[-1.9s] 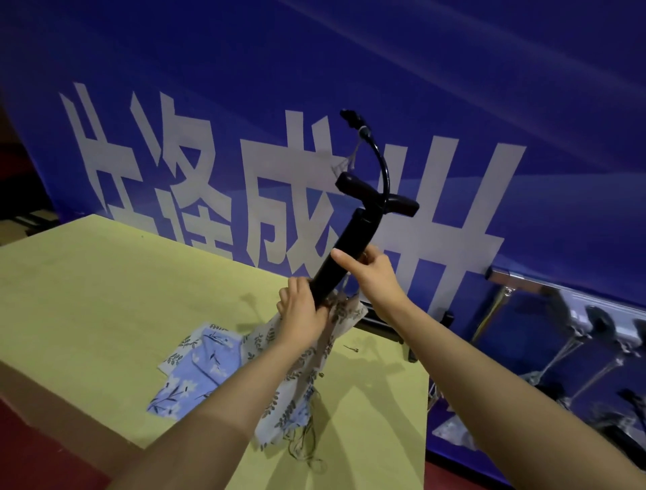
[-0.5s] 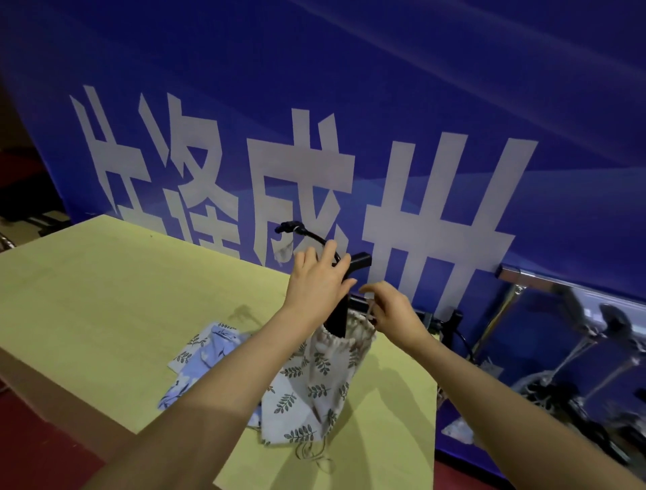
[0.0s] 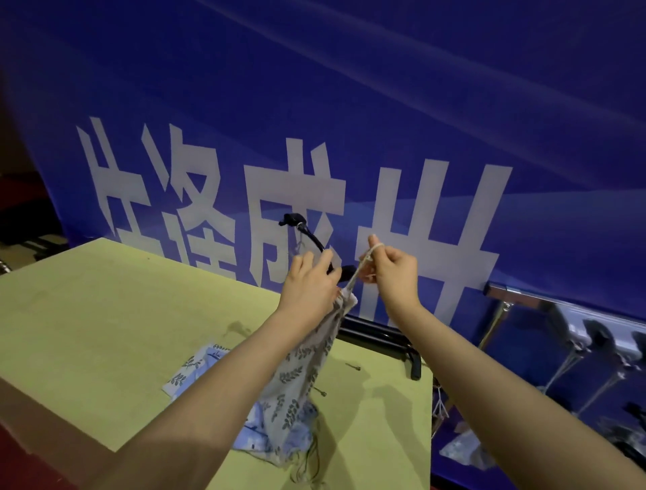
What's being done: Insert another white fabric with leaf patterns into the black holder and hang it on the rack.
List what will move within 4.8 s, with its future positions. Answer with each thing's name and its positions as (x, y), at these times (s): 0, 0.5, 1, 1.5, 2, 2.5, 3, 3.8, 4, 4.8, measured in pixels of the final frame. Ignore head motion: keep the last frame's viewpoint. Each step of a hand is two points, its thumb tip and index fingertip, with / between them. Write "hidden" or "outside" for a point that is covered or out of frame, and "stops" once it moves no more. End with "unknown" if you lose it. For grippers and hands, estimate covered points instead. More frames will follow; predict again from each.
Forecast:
black hand pump with hose: (333, 278) (316, 277) (289, 278) (282, 272) (281, 283) (295, 278) (272, 285) (518, 465) outside outside
white leaf-print drawstring bag: (301, 374) (308, 371) (310, 374) (303, 377) (303, 381) (303, 384) (326, 366) outside outside outside
left hand: (337, 282)/(338, 263) (315, 283)/(313, 269) (350, 290)/(336, 273) (341, 281)/(323, 267) (329, 282)/(331, 271) (313, 298)/(310, 283) (321, 276)/(297, 267) (643, 453)/(540, 422) outside/(617, 479) outside
right hand: (373, 238)/(360, 262) (380, 244)/(365, 234) (379, 250)/(361, 242) (366, 198)/(362, 199) (370, 184)/(371, 217) (397, 180)/(383, 207) (407, 157)/(394, 189) outside outside outside

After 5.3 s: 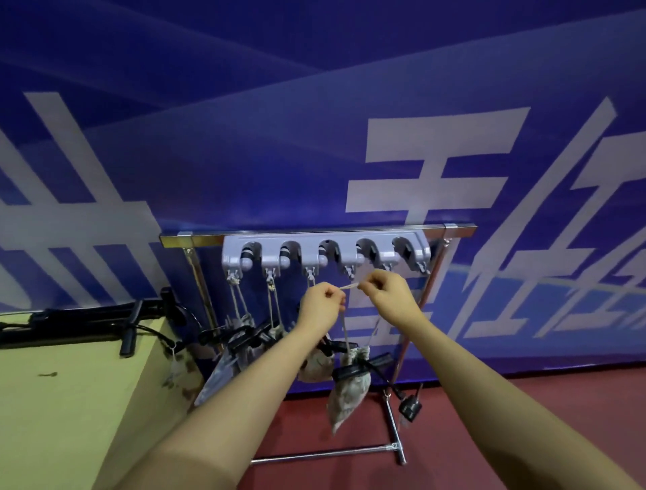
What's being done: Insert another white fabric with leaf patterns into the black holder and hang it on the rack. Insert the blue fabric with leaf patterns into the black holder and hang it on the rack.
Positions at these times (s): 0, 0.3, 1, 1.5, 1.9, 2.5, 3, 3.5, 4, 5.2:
black hand pump with hose: (358, 370) (347, 352) (345, 351) (345, 351) (345, 351) hidden hidden hidden hidden hidden
white leaf-print drawstring bag: (349, 390) (334, 363) (336, 369) (336, 369) (336, 369) hidden hidden hidden hidden hidden
small metal inflation needle: outside outside outside outside outside outside hidden hidden hidden (1, 427)
left hand: (338, 293)/(344, 300) (336, 281)/(344, 286) (314, 313)/(322, 312) (175, 348)/(182, 339) outside outside outside outside outside outside
right hand: (364, 282)/(368, 297) (359, 267)/(355, 274) (347, 307)/(343, 312) (218, 342)/(214, 347) (41, 394)/(30, 402) outside outside outside outside (3, 431)/(8, 416)

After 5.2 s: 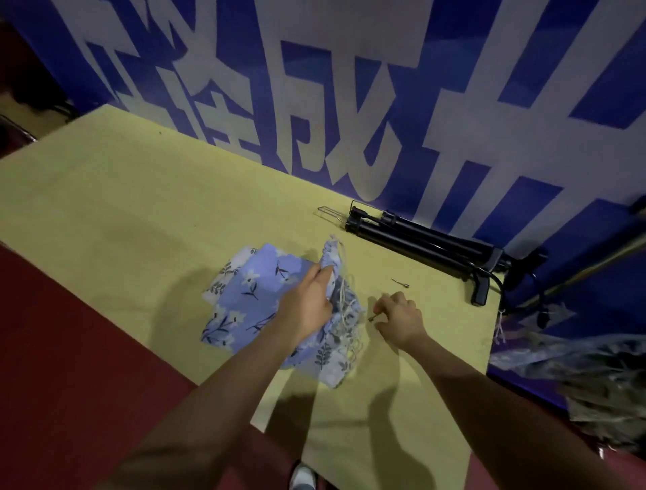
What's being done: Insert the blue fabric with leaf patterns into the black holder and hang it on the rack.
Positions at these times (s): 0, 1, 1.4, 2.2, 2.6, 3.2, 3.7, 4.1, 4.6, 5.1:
blue floral drawstring bag: (271, 301) (266, 301) (265, 297) (282, 285) (278, 288) (280, 277) (297, 291) (298, 294) (293, 290) (285, 290)
black hand pump with hose: (414, 251) (414, 251) (414, 251) (418, 252) (421, 255) (440, 280) (433, 283) (432, 279) (436, 273) (418, 286)
small metal inflation needle: (374, 317) (324, 298) hidden hidden hidden hidden hidden hidden hidden hidden
left hand: (323, 296)/(327, 261) (313, 296)/(320, 254) (314, 280)/(321, 241) (356, 247)/(351, 227) (356, 249)/(353, 227) (331, 236)/(317, 196) (325, 246)/(351, 218) (322, 239)/(362, 193) (319, 238)/(326, 229) (325, 265)/(337, 234)
right hand: (377, 323)/(375, 308) (335, 291)/(333, 295) (332, 279)/(326, 277) (408, 254)/(413, 238) (410, 257)/(409, 235) (409, 280)/(414, 257) (403, 292)/(407, 270) (405, 291)/(408, 258) (406, 285)/(419, 244) (389, 297)/(384, 260)

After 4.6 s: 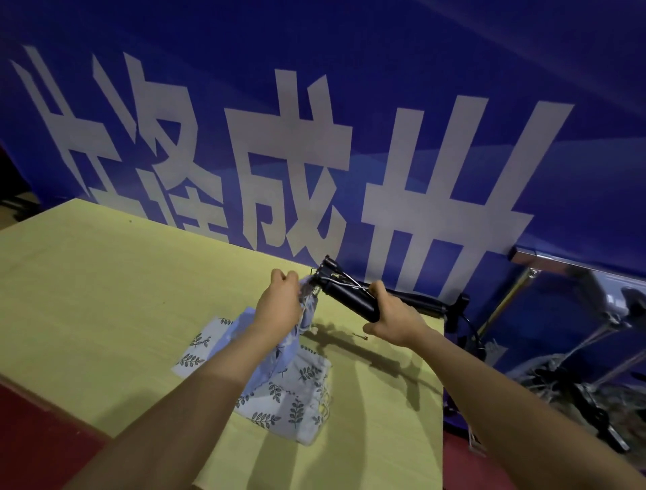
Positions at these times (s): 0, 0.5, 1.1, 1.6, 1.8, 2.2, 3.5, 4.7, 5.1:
blue floral drawstring bag: (264, 350) (256, 351) (248, 336) (255, 331) (263, 333) (265, 336) (263, 344) (246, 345) (234, 332)
black hand pump with hose: (384, 315) (371, 328) (374, 301) (342, 253) (334, 241) (299, 216) (296, 265) (257, 276) (254, 264)
left hand: (287, 295)/(292, 287) (293, 318)/(301, 291) (321, 317)/(309, 291) (307, 292)/(291, 281) (306, 290)/(290, 281) (286, 279)/(270, 274) (258, 300)/(263, 262) (250, 281)/(264, 239) (234, 268)/(266, 236)
right hand: (361, 329)/(367, 294) (350, 341)/(342, 310) (338, 304)/(328, 291) (333, 303)/(335, 295) (318, 286)/(323, 263) (299, 283)/(301, 291) (285, 268)/(296, 268) (321, 213)/(320, 241) (314, 148)/(302, 177)

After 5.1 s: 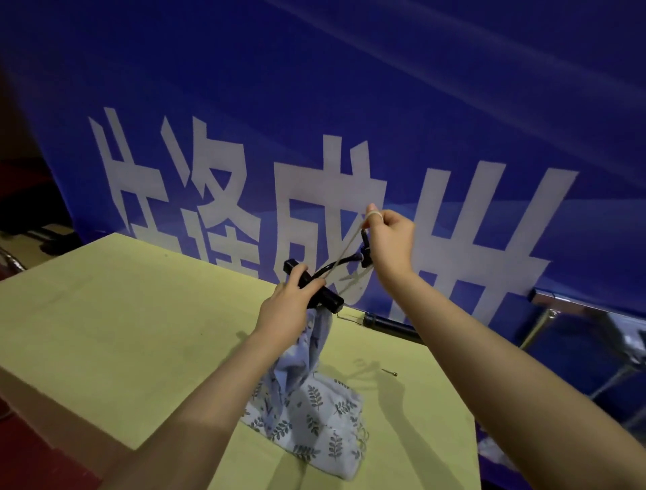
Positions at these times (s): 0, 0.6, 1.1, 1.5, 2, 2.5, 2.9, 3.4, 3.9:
blue floral drawstring bag: (298, 359) (341, 362) (453, 417) (560, 489) outside outside outside outside outside
black hand pump with hose: (316, 298) (344, 294) (536, 364) outside outside outside outside outside outside
left hand: (294, 302)/(321, 274) (355, 290)/(335, 287) (527, 337)/(502, 306) outside/(641, 383) outside outside outside outside outside
right hand: (372, 204)/(362, 226) (397, 163)/(385, 194) (567, 207)/(568, 249) outside outside outside outside outside outside

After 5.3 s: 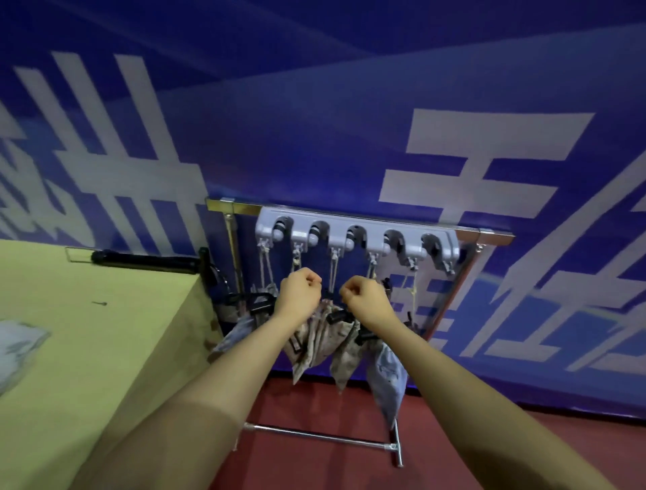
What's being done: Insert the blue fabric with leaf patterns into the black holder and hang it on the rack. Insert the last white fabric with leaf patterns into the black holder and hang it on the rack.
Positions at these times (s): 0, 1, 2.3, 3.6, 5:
white leaf-print drawstring bag: (15, 352) (15, 352) (66, 341) (72, 347) (81, 321)
left hand: (316, 281)/(324, 282) outside/(15, 353) outside/(4, 326) (26, 306)/(35, 278) (31, 267)/(52, 244)
right hand: (346, 289)/(345, 297) (51, 343)/(48, 347) (28, 327)/(41, 321) (98, 304)/(110, 295) (108, 265)/(116, 255)

